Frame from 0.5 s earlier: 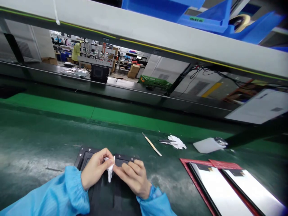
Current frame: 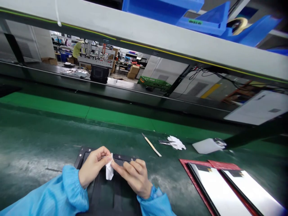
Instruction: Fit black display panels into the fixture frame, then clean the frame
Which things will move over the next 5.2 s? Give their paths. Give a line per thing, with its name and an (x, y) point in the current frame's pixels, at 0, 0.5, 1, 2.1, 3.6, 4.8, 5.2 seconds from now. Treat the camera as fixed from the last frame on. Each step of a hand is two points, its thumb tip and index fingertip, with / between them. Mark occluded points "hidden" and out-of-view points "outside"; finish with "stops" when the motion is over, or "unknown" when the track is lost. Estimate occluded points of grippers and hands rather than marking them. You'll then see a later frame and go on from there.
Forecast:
left hand: (113, 155)/(111, 158) (113, 158)/(111, 158) (111, 160)/(109, 160) stops

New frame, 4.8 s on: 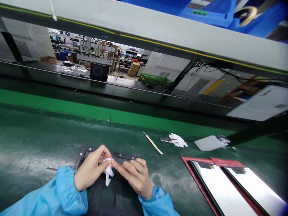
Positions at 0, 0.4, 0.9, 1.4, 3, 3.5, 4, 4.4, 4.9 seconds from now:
small white cleaning wipe: (108, 170) (108, 170) (108, 170) (119, 168) hidden hidden (166, 139) stops
right hand: (124, 166)/(114, 163) (123, 167)/(113, 163) (123, 168)/(113, 164) (112, 170)/(115, 164) unknown

